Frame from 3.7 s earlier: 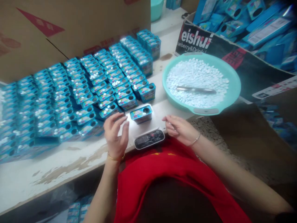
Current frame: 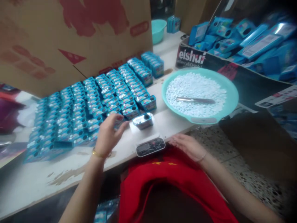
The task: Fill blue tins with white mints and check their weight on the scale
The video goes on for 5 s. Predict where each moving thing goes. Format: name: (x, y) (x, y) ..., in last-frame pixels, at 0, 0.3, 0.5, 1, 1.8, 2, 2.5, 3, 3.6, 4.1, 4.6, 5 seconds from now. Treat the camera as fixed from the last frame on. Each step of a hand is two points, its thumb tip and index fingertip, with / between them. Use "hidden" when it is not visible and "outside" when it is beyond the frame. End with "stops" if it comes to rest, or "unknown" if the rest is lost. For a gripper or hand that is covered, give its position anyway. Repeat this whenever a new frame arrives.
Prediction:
left hand: (127, 122)/(124, 120) (122, 138)/(122, 138) (124, 140)/(123, 140) (124, 140)/(124, 139) (146, 124)/(146, 112) (139, 125)/(141, 116) (123, 134)/(119, 125) (125, 141)/(124, 135) (125, 141)/(124, 137) (125, 141)/(125, 137) (125, 142)/(126, 138) (125, 143)/(126, 140)
right hand: (172, 138)/(172, 138) (164, 133)/(166, 135) (156, 125)/(156, 124) (141, 115)/(139, 113) (183, 112)/(184, 108) (186, 108)/(185, 107) (155, 106)/(153, 106) (142, 118)/(138, 118) (154, 110)/(157, 110) (133, 116)/(136, 118) (184, 111)/(182, 106) (183, 103)/(182, 103)

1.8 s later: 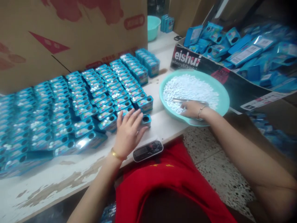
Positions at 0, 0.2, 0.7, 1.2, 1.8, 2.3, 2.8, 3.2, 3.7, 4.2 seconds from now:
blue mint tin: (144, 121) (141, 123) (137, 128) stops
left hand: (146, 128)/(146, 115) (139, 128)/(140, 119) (120, 140)/(115, 129) (122, 146)/(121, 139) (121, 147)/(121, 141) (122, 147)/(122, 142) (122, 147)/(122, 143) (121, 148)/(122, 144) stops
right hand: (181, 114)/(181, 110) (184, 110)/(182, 108) (157, 108)/(154, 108) (142, 121)/(137, 121) (156, 113)/(158, 112) (132, 119)/(136, 121) (181, 113)/(178, 107) (182, 104)/(180, 104) (142, 122)/(138, 120) (146, 109)/(148, 109)

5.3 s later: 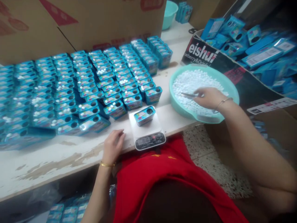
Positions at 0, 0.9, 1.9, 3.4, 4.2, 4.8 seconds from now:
blue mint tin: (152, 66) (152, 66) (152, 66) (151, 64) (150, 109) (144, 114)
left hand: (125, 135)/(125, 132) (125, 136)/(125, 132) (130, 131)/(128, 122) (158, 60)/(158, 56) (155, 110)/(155, 105) (123, 130)/(122, 126)
right hand: (189, 100)/(190, 99) (155, 108)/(154, 107) (179, 103)/(178, 101) (204, 92)/(196, 100) (192, 119)/(190, 119) (174, 133)/(173, 131)

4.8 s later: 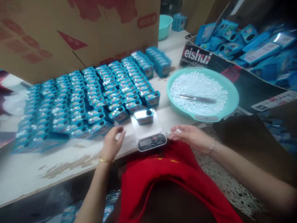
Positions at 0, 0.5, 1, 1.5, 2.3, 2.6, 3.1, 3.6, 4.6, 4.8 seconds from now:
left hand: (125, 132)/(124, 128) (127, 140)/(125, 135) stops
right hand: (171, 132)/(171, 131) (148, 111)/(145, 113) (179, 101)/(181, 96) (188, 99)/(185, 99) (146, 111)/(144, 111) (145, 112)/(142, 112) (141, 112)/(141, 108) (189, 110)/(189, 104) (188, 97)/(186, 96) (170, 97)/(170, 96)

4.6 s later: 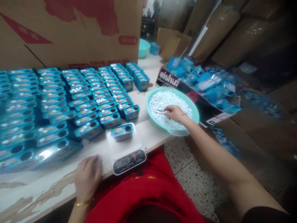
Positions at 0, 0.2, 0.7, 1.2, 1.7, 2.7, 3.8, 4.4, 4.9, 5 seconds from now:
blue mint tin: (122, 132) (122, 132) (122, 132) (122, 132) (122, 132) (129, 130) (140, 122) (147, 85) (146, 88) (146, 88)
left hand: (101, 162)/(99, 156) (101, 162)/(99, 157) (100, 163)/(99, 158) (100, 163)/(99, 158) (104, 161)/(97, 152) (129, 139)/(133, 134) (141, 128)/(145, 121) (148, 84)/(146, 80) (132, 81)/(131, 81) (133, 78)/(132, 78)
right hand: (165, 114)/(164, 113) (151, 116)/(151, 114) (128, 129)/(123, 127) (144, 118)/(145, 118) (133, 123)/(138, 126) (143, 128)/(140, 135) (154, 125)/(150, 127) (175, 117)/(168, 119) (172, 118)/(165, 120) (173, 117)/(165, 120)

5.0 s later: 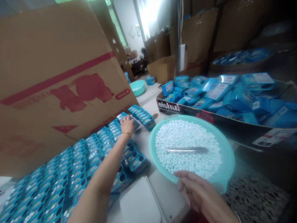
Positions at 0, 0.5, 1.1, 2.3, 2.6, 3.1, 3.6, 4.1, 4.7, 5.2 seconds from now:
blue mint tin: (134, 125) (137, 198) (132, 209) stops
left hand: (134, 123)/(134, 123) (138, 205)/(134, 197) outside outside outside outside stops
right hand: (181, 176)/(175, 176) (177, 215)/(179, 212) outside (166, 143)/(168, 133) (169, 141)/(168, 139) (154, 158)/(156, 158) (134, 205)/(131, 201) (124, 195)/(122, 193) (132, 202)/(131, 196) (131, 207)/(122, 209)

